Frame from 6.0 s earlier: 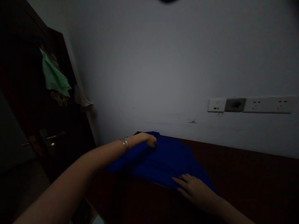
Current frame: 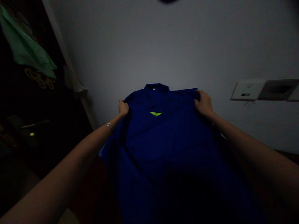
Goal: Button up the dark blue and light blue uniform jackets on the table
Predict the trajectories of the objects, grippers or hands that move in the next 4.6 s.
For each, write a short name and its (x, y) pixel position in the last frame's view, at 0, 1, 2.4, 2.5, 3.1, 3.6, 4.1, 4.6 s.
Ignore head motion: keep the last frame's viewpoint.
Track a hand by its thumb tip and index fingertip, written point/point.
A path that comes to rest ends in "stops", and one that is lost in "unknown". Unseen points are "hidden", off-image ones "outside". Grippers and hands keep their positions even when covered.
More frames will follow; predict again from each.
dark blue uniform jacket: (166, 152) (165, 179) (165, 176) (165, 175) (167, 174) (168, 177) (165, 175) (165, 174)
left hand: (127, 105)/(124, 102) (194, 147)/(196, 139) (136, 148)/(135, 146) (135, 148)/(134, 145) (150, 134)/(142, 134) (176, 131)/(174, 133) (179, 146)/(179, 147) (199, 191)/(202, 187)
right hand: (193, 101)/(196, 91) (192, 157)/(192, 145) (188, 157)/(188, 149) (188, 157)/(188, 149) (187, 153)/(187, 144) (182, 149)/(180, 135) (255, 139)/(259, 132) (247, 152)/(254, 147)

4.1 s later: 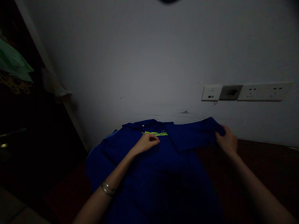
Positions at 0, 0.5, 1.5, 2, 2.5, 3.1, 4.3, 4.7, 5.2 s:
left hand: (160, 142)/(160, 143) (175, 177)/(178, 174) (162, 140)/(161, 137) (165, 139)/(164, 135) (165, 140)/(167, 139) (163, 141)/(165, 138) (166, 141)/(163, 142) stops
right hand: (217, 131)/(220, 125) (214, 142)/(219, 138) (171, 141)/(169, 141) (169, 138)/(167, 137) (168, 141)/(167, 141) (173, 134)/(173, 134) (168, 138)/(168, 139) stops

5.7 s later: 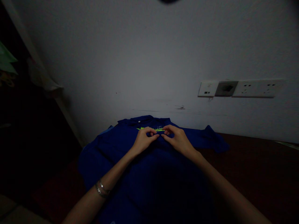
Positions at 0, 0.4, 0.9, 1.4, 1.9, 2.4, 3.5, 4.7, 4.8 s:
right hand: (163, 135)/(162, 131) (164, 135)/(162, 134) (165, 135)/(162, 134) (164, 134)/(162, 133) (163, 136)/(162, 136) (164, 138)/(165, 138) stops

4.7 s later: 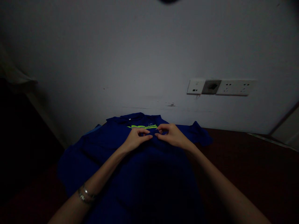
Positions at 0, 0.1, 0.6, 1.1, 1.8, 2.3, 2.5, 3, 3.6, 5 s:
left hand: (152, 136)/(151, 136) (152, 136)/(152, 135) (154, 136)/(153, 136) (152, 136)/(156, 133) (157, 144)/(158, 141) (149, 133)/(152, 128) (152, 135)/(155, 133) (152, 135)/(155, 133) (150, 134)/(152, 135) (151, 139)/(152, 142)

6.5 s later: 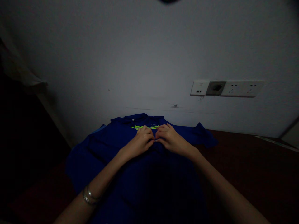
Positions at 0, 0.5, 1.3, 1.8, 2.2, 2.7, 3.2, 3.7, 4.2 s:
left hand: (156, 141)/(155, 143) (155, 140)/(154, 143) (147, 133)/(146, 136) (146, 129)/(145, 131) (133, 121)/(132, 122) (36, 102)/(35, 102) unknown
right hand: (158, 140)/(156, 142) (159, 141)/(157, 142) (169, 133)/(166, 133) (169, 133)/(168, 135) (173, 129)/(172, 133) (174, 130)/(172, 134) (173, 131)/(173, 135) (170, 132)/(169, 135) (157, 149)/(154, 145)

